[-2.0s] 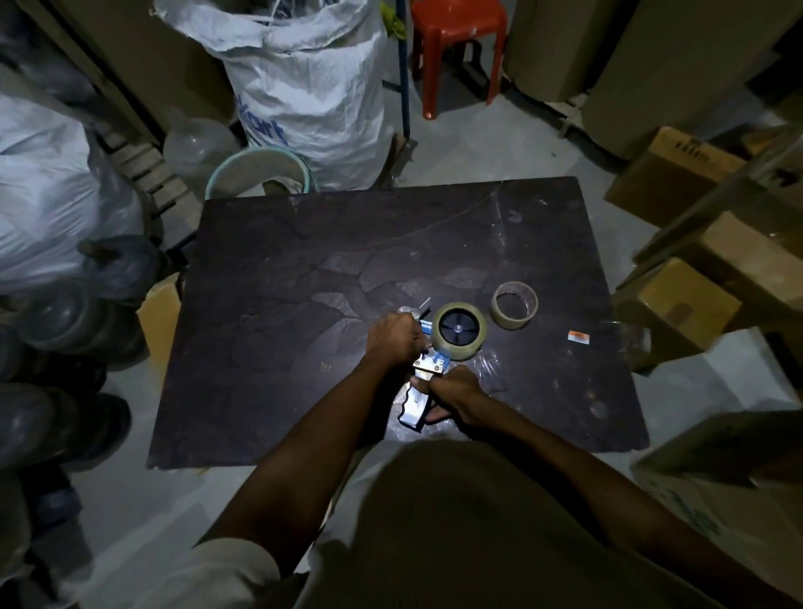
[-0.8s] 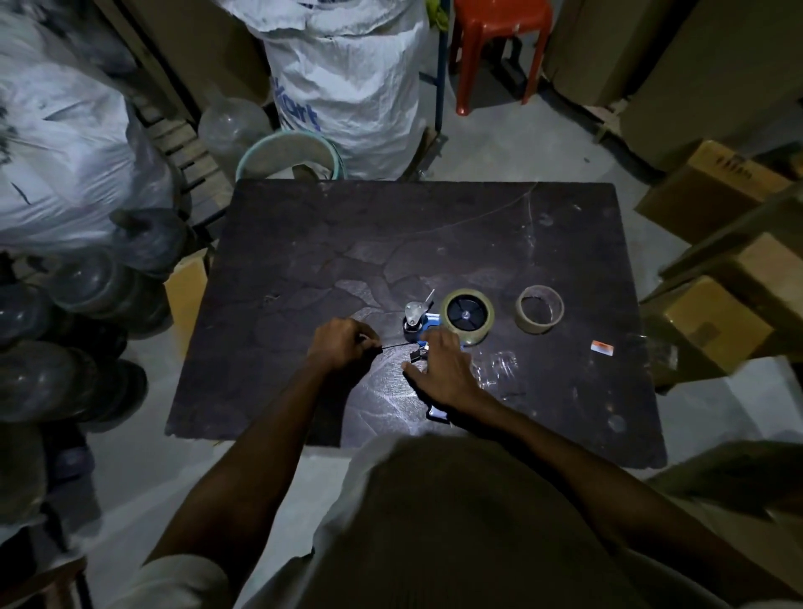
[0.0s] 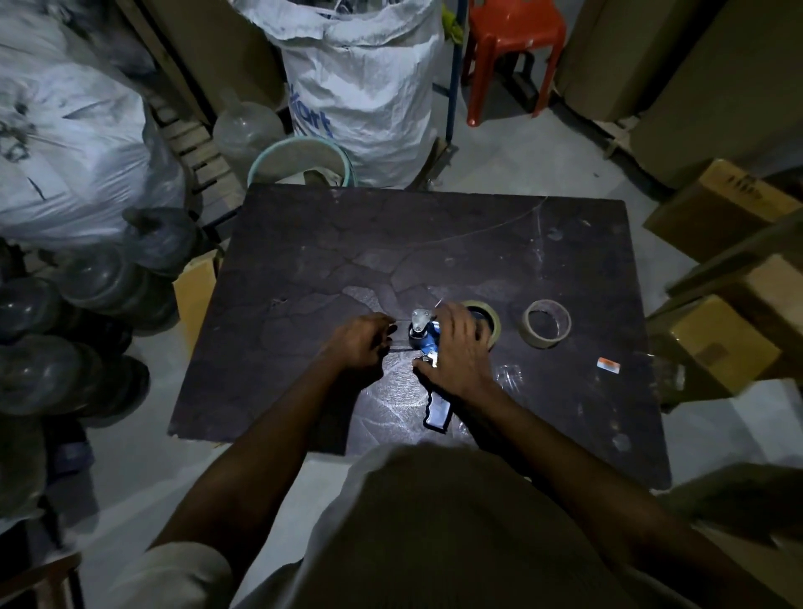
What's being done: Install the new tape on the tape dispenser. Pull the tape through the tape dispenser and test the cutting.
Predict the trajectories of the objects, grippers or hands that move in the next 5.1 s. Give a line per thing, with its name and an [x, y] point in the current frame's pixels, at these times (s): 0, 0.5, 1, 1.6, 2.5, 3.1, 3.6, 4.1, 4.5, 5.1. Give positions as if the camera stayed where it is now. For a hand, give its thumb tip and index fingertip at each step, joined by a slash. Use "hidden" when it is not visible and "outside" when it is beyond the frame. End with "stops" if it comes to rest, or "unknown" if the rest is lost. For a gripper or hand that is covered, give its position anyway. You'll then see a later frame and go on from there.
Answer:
blue tape dispenser with clear tape roll: [437, 344] [433, 347] [446, 351] [447, 355] [464, 362] [471, 361] [502, 356] [540, 354] [586, 396] [636, 476]
left hand: [388, 343]/[392, 318] [382, 346]/[384, 334] [383, 345]/[367, 338] [361, 333]/[370, 370] [409, 337]/[418, 362] [401, 358]/[411, 358] [430, 344]/[443, 335] [445, 309]/[465, 297] [476, 338]/[491, 325] [486, 409]/[499, 391]
right hand: [416, 363]/[437, 315] [414, 356]/[420, 312] [438, 380]/[467, 384] [428, 379]/[429, 388] [451, 401]/[455, 407] [455, 410]/[467, 405] [486, 395]/[495, 408] [548, 380]/[502, 411] [639, 407]/[541, 441] [664, 499]/[600, 542]

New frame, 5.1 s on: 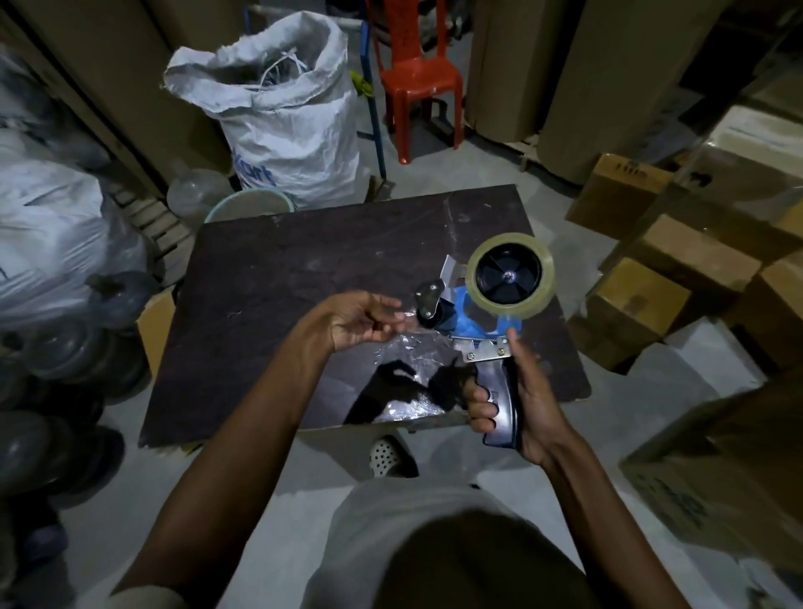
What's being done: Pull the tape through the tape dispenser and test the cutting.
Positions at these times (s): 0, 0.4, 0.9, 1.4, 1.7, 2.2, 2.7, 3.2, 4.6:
blue tape dispenser with clear tape roll: [487, 323] [490, 360] [459, 359] [414, 366] [400, 358] [396, 362] [403, 367] [413, 390] [457, 551]
left hand: [393, 325]/[400, 307] [393, 346]/[398, 354] [368, 319]/[363, 308] [372, 304]/[369, 288] [381, 298]/[378, 293] [382, 311]/[389, 295] [374, 349]/[389, 331] [368, 334]/[386, 322] [383, 383]/[396, 360]
right hand: [505, 330]/[478, 384] [506, 372]/[495, 425] [466, 383]/[470, 399] [407, 391]/[421, 402] [390, 378]/[417, 369] [386, 382]/[414, 381] [390, 385]/[431, 379] [405, 412]/[427, 411] [449, 575]/[453, 596]

